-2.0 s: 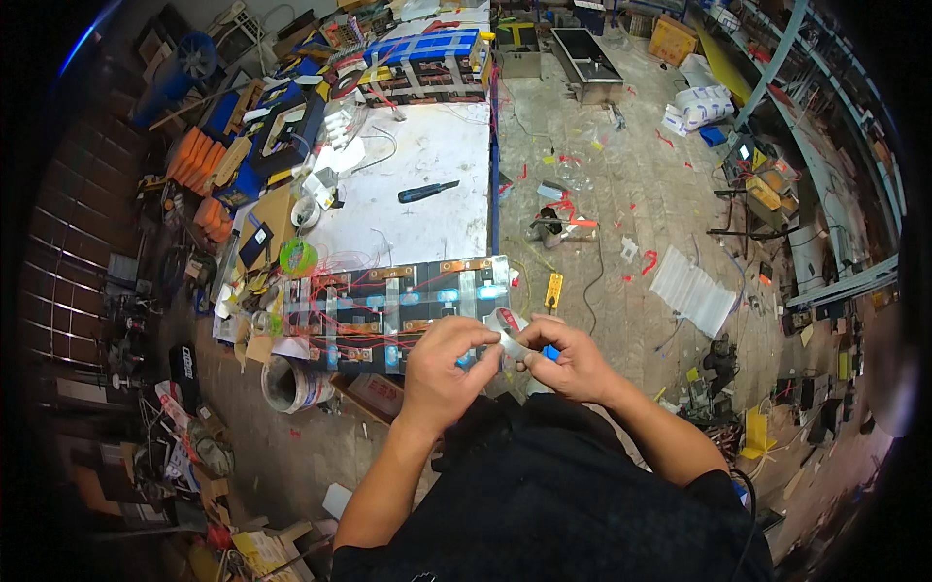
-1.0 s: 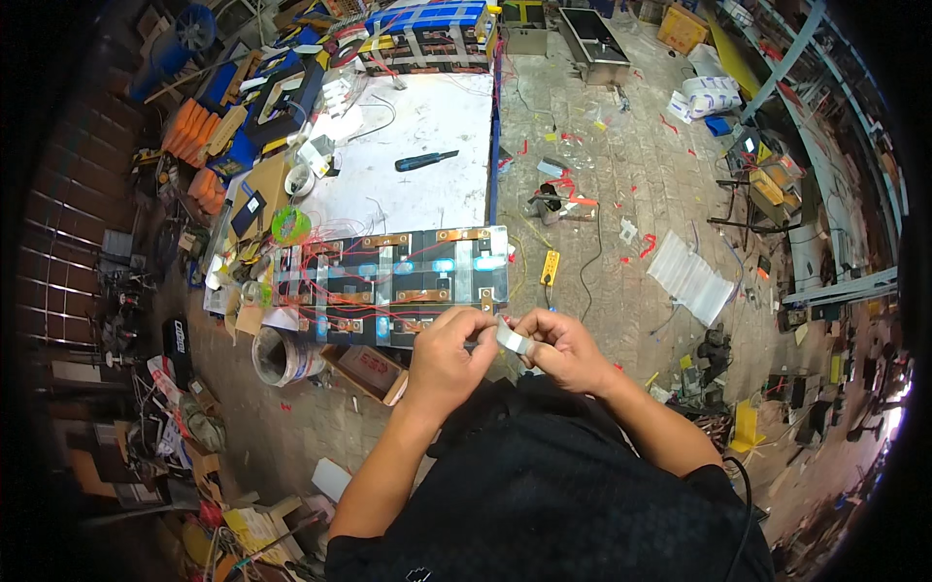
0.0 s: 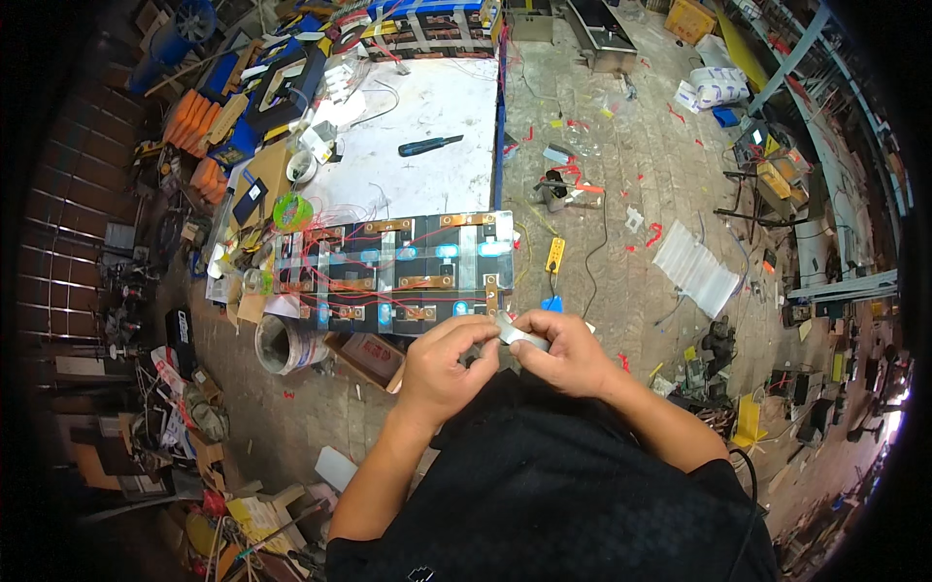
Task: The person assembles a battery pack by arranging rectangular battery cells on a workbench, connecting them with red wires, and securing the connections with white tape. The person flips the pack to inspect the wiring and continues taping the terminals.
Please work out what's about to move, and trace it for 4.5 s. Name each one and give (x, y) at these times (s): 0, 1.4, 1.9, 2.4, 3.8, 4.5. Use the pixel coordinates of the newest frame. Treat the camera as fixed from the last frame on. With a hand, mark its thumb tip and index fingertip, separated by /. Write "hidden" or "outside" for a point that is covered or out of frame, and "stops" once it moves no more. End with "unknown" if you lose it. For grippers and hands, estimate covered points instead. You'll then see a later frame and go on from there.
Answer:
roll of white tape: (518, 335) (514, 354) (500, 358) (465, 330) (457, 354) (460, 357)
left hand: (494, 343)/(493, 329) (490, 369)/(486, 358) (447, 343)/(464, 343) (441, 308)/(464, 314) (467, 296)/(462, 290) (471, 291)/(466, 287)
right hand: (513, 349)/(508, 340) (516, 380)/(508, 363) (504, 350)/(511, 321) (458, 364)/(478, 342) (465, 333)/(455, 360) (467, 336)/(457, 365)

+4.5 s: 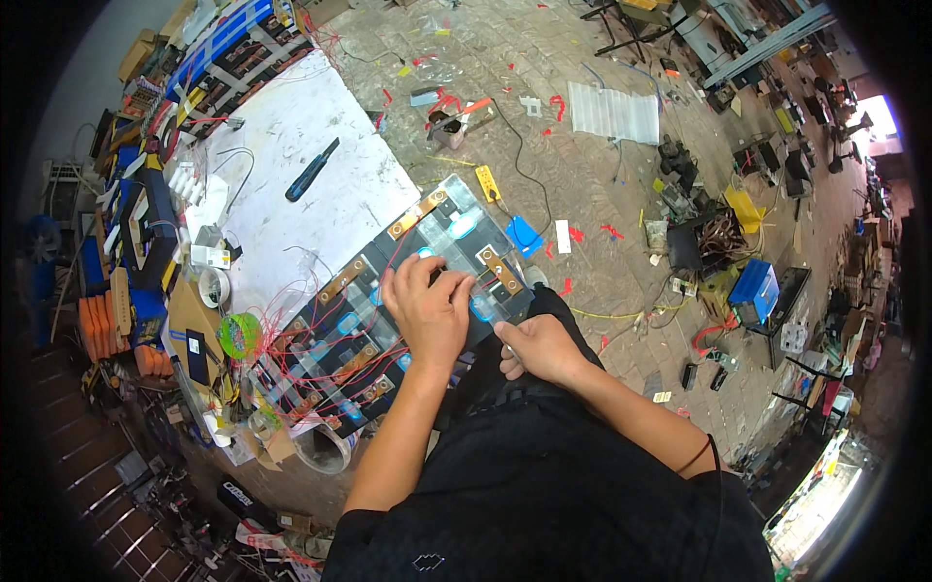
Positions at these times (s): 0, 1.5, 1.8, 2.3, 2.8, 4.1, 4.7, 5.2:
roll of white tape: (511, 349) (515, 349) (522, 341) (518, 344) (519, 344) (529, 330) (523, 330) (520, 331)
blue and black utility knife: (310, 170) (310, 170) (310, 170) (310, 170) (310, 170) (343, 81) (532, 316) (523, 312)
left hand: (470, 280)/(462, 280) (483, 292)/(463, 274) (490, 283)/(467, 270) (489, 293)/(466, 275) (522, 356)/(499, 363) (539, 332)/(545, 337) (524, 329)/(536, 341) (522, 333)/(535, 343)
right hand: (497, 324)/(506, 354) (501, 323)/(509, 343) (513, 326)/(524, 342) (606, 134)/(593, 148) (426, 108)/(424, 107) (338, 93)/(338, 66) (560, 305)/(530, 300) (549, 306)/(526, 298)

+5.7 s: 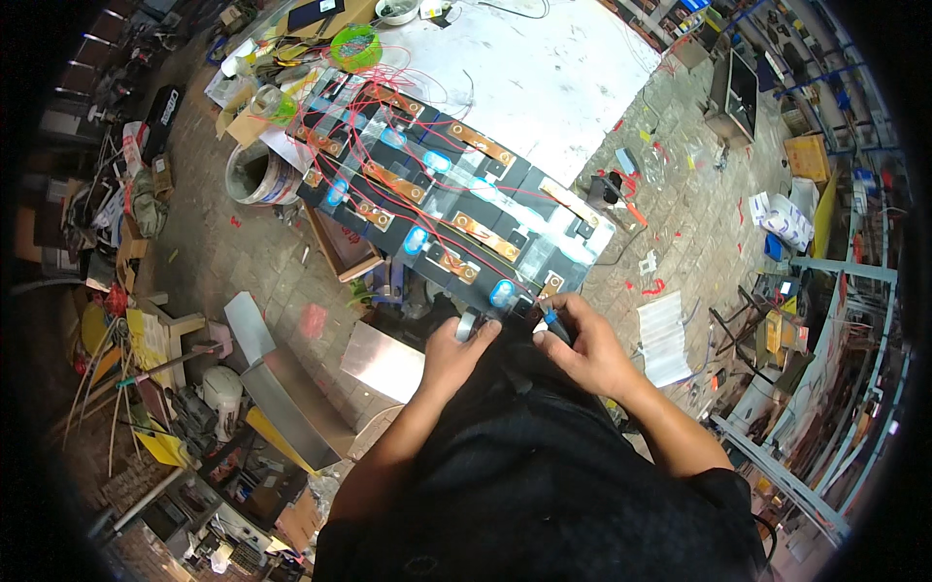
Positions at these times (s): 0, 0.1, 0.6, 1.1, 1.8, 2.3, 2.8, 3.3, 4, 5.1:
roll of white tape: (467, 326) (470, 322) (464, 322) (439, 334) (419, 336) (436, 348) (455, 358) (471, 348) (502, 359) (511, 361)
blue and black utility knife: (552, 323) (555, 326) (567, 336) (532, 256) (533, 242) (505, 307) (502, 324) (519, 339) (543, 369) (554, 365)
left hand: (494, 324)/(479, 337) (499, 321)/(481, 330) (487, 317)/(479, 332) (462, 326)/(455, 339) (423, 323)/(432, 340) (436, 369)/(438, 371) (433, 386)/(460, 351) (455, 361)/(435, 335) (470, 364)/(467, 356) (486, 372)/(478, 368)
right hand: (539, 339)/(546, 307) (542, 343)/(548, 315) (550, 354)/(558, 324) (516, 292)/(554, 252) (522, 269)/(553, 237) (484, 335)/(480, 312) (477, 359)/(475, 328) (487, 376)/(494, 335) (515, 389)/(523, 362) (526, 391)/(535, 361)

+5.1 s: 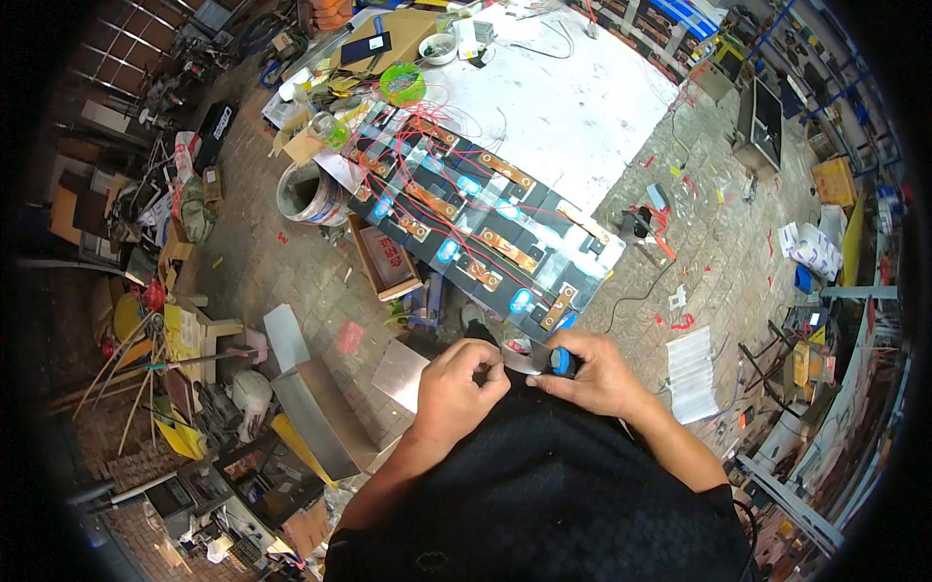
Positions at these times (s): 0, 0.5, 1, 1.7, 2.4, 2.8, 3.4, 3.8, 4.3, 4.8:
blue and black utility knife: (561, 361) (569, 359) (569, 360) (570, 362) (581, 353) (569, 358) (552, 365) (560, 368) (558, 366) (589, 349)
left hand: (500, 366)/(492, 360) (493, 357)/(485, 351) (500, 359)/(497, 343) (505, 367)/(507, 360) (508, 364)/(506, 343) (507, 359)/(507, 348) (493, 361)/(492, 355) (493, 365)/(488, 358) (499, 369)/(495, 360) (450, 332)/(470, 333)
right hand: (534, 385)/(545, 358) (535, 385)/(545, 356) (535, 386)/(548, 359) (536, 391)/(549, 365) (544, 382)/(551, 356) (536, 377)/(547, 361) (521, 386)/(531, 369) (527, 390)/(535, 370) (525, 390)/(537, 370) (551, 379)/(559, 370)

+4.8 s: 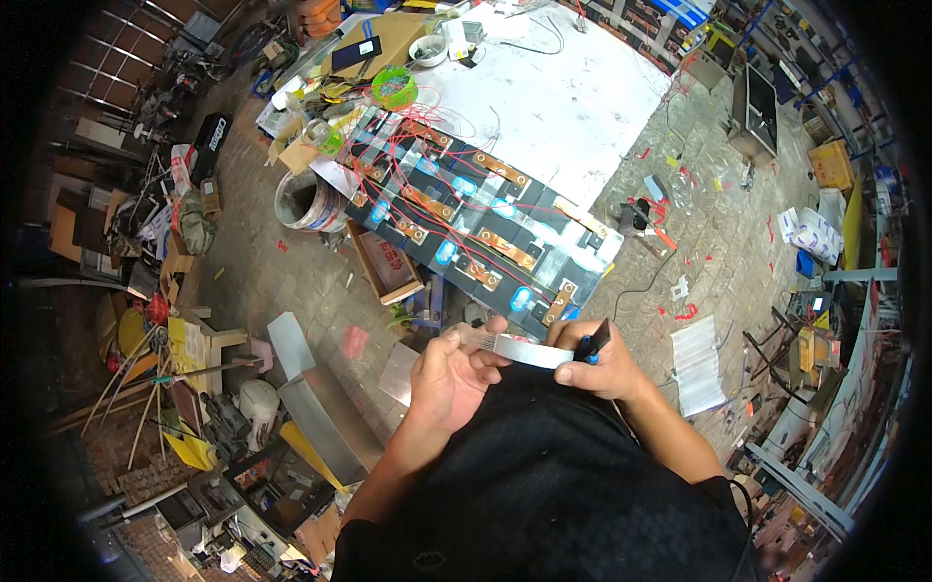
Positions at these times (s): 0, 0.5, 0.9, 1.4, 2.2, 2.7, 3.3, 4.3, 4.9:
roll of white tape: (533, 352) (479, 341) (499, 334) (510, 357) (495, 361) (486, 347) (474, 330) (462, 319) (431, 311)
blue and black utility knife: (591, 345) (568, 340) (550, 337) (549, 355) (540, 368) (531, 353) (514, 336) (501, 320) (463, 300)
left hand: (452, 333)/(472, 334) (445, 334)/(453, 336) (464, 325)/(472, 328) (446, 304)/(465, 290) (461, 260)/(466, 248) (455, 244)/(457, 235) (450, 243)/(450, 235) (466, 249)/(454, 243) (457, 246)/(447, 239)
right hand: (554, 377)/(562, 367) (527, 366)/(527, 315) (517, 350)/(514, 326) (526, 373)/(521, 355) (512, 377)/(512, 352) (500, 361)/(503, 340) (483, 344)/(486, 323) (476, 329)/(477, 289) (447, 307)/(469, 258)

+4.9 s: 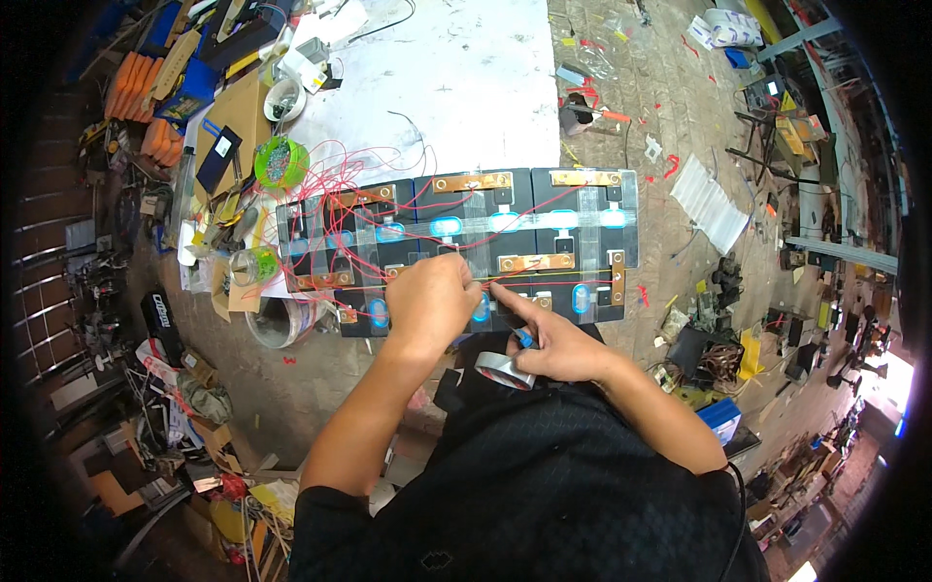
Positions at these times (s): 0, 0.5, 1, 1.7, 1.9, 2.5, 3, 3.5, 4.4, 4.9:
roll of white tape: (504, 371) (500, 376) (501, 374) (505, 375) (504, 374) (506, 371) (507, 371) (524, 381) (536, 336) (563, 342)
blue and black utility knife: (524, 339) (521, 332) (522, 326) (520, 326) (520, 327) (522, 326) (521, 326) (537, 343) (591, 372) (589, 365)
left hand: (475, 287)/(460, 287) (461, 299)/(453, 288) (448, 291)/(444, 287) (447, 298)/(440, 295) (451, 297)/(441, 295) (459, 295)/(449, 293) (500, 370)/(488, 346) (492, 375)/(489, 374) (503, 400)/(505, 387) (535, 401)/(534, 390)
right hand: (518, 359)/(496, 291) (518, 354)/(483, 283) (518, 351)/(483, 291) (513, 350)/(481, 289) (515, 353)/(482, 293) (515, 351)/(483, 293) (514, 354)/(482, 288) (541, 375)/(487, 303) (605, 390)/(603, 357) (595, 382)/(598, 349)

